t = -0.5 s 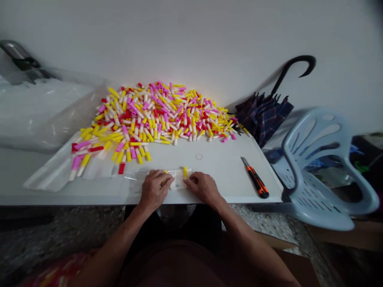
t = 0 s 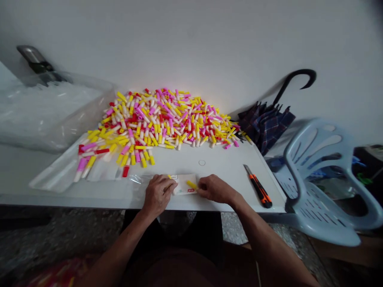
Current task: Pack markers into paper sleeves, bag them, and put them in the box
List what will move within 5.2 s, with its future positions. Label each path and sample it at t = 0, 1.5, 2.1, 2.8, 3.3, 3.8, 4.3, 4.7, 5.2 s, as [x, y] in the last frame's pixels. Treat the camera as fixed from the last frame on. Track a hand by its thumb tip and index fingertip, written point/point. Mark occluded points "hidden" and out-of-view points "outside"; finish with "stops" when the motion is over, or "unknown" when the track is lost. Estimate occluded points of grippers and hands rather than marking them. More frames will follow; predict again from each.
clear plastic marker bag: [139, 187] hidden hidden [140, 182] [140, 181] [143, 180] [142, 179] [146, 178] [147, 181]
red-capped marker: hidden hidden hidden hidden [207, 144] [218, 161] [220, 164] [200, 185] [185, 186]
right hand: [200, 190]/[201, 193] [178, 188]/[181, 170] [180, 190]/[179, 171] [206, 139]/[205, 141] [204, 143]/[205, 144] [217, 155]/[218, 155] [223, 168]/[222, 172] [204, 188]/[207, 193] [189, 188]/[186, 190]

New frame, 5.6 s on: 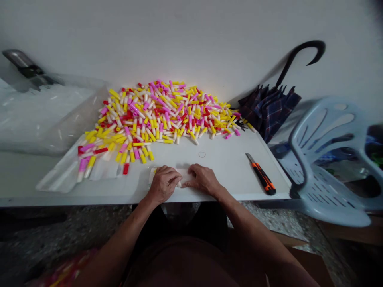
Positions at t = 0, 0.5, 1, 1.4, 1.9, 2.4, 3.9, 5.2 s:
yellow-capped marker: hidden hidden [195, 138] [197, 141] [189, 170] [179, 177] [175, 181] hidden
right hand: [183, 184]/[187, 174] [178, 189]/[176, 172] [178, 190]/[177, 171] [197, 143]/[198, 144] [199, 174]/[198, 174] [185, 179]/[183, 181] [179, 184]/[186, 178] [170, 136]/[171, 139]

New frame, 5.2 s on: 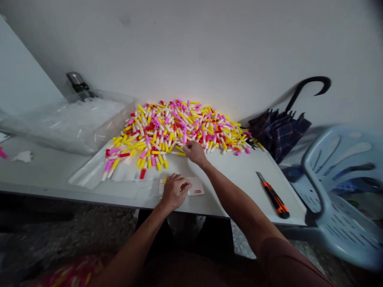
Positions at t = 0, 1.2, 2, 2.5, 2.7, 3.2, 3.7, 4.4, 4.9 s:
pink-capped marker: [185, 141] [189, 186] [188, 186] [185, 180] [184, 178] [185, 178] hidden hidden hidden
red-capped marker: hidden hidden hidden hidden [207, 146] [211, 176] [191, 181] [190, 186] [189, 180]
right hand: [185, 148]/[186, 151] [197, 194]/[191, 191] [189, 195]/[194, 185] [201, 160]/[200, 162] [208, 146]/[208, 147] [216, 181]/[217, 184] [197, 188]/[196, 192] [195, 191]/[189, 189] [193, 193]/[188, 191]

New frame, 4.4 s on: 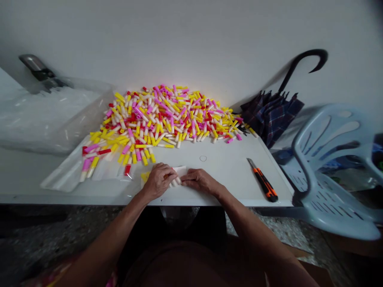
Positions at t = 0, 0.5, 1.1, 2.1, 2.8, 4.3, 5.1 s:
white paper card: [180, 172] [180, 172] [179, 163] [190, 172] [237, 144] [225, 164] [225, 164]
clear plastic marker bag: [144, 180] [143, 179] [144, 181] [189, 209] [184, 200] hidden outside
yellow-capped marker: hidden hidden hidden [189, 213] [183, 208] hidden hidden
red-capped marker: [177, 179] [175, 173] [172, 166] [188, 189] [185, 185] hidden hidden
left hand: [177, 174]/[176, 178] [177, 174]/[176, 178] [173, 166]/[174, 169] [190, 182]/[187, 188] [191, 175]/[190, 179] [258, 222]/[250, 226] [250, 223]/[243, 223]
right hand: [183, 183]/[177, 182] [181, 185]/[176, 183] [189, 169]/[192, 161] [199, 162]/[198, 172] [246, 116]/[242, 126] unknown

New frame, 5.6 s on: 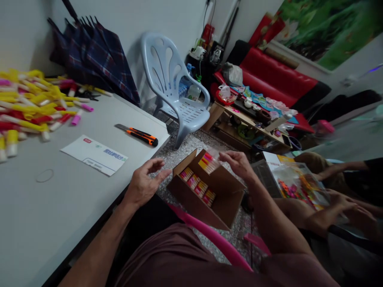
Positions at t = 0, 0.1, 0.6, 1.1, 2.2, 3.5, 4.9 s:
clear plastic marker bag: [209, 163] [207, 164] [106, 204] [65, 207] [28, 224] [22, 235] outside
yellow-capped marker: hidden hidden [106, 213] [64, 218] [31, 235] [33, 246] outside
red-capped marker: hidden hidden [107, 204] [64, 209] [29, 225] [23, 240] outside
yellow-capped marker: hidden hidden hidden [63, 200] [26, 216] [18, 229] outside
pink-capped marker: hidden hidden [104, 189] [62, 191] [22, 206] [10, 220] outside
red-capped marker: hidden hidden [103, 181] [59, 182] [16, 196] [9, 208] outside
left hand: [171, 171]/[164, 161] [178, 168]/[169, 149] [110, 187]/[115, 178] [67, 223]/[80, 213] [9, 274]/[52, 265] [4, 252]/[34, 242] outside
right hand: [220, 154]/[221, 163] [220, 148]/[218, 157] [110, 160]/[113, 171] [67, 166]/[79, 179] [24, 174]/[41, 186] [5, 191]/[27, 204] outside

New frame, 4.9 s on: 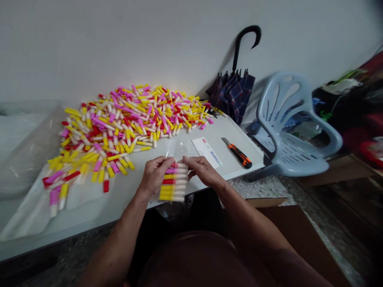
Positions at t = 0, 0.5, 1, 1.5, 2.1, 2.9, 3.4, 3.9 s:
clear plastic marker bag: [174, 180] [173, 181] [168, 142] [163, 172] [171, 193] [186, 243] [189, 239] hidden
yellow-capped marker: [174, 187] [173, 190] [168, 185] [163, 180] [171, 198] [186, 246] hidden hidden
red-capped marker: [174, 182] [173, 184] [168, 179] [163, 174] [170, 192] [184, 238] hidden hidden
yellow-capped marker: [175, 176] [173, 179] [168, 174] [163, 169] [170, 186] [182, 230] hidden hidden
pink-capped marker: [176, 171] [173, 173] [169, 168] [164, 163] [169, 182] [180, 224] [185, 223] hidden
red-capped marker: [178, 165] [174, 167] hidden hidden hidden hidden [185, 216] hidden
left hand: [174, 158]/[173, 163] [172, 162]/[169, 166] [166, 145]/[165, 143] [163, 157]/[164, 155] [166, 177]/[169, 175] [174, 223]/[183, 219] [188, 237]/[181, 213] unknown
right hand: [184, 158]/[178, 169] [179, 162]/[178, 173] [177, 145]/[173, 146] [174, 159]/[169, 158] [177, 175]/[171, 175] [193, 222]/[186, 221] [201, 238]/[197, 235] [255, 212]/[234, 210]

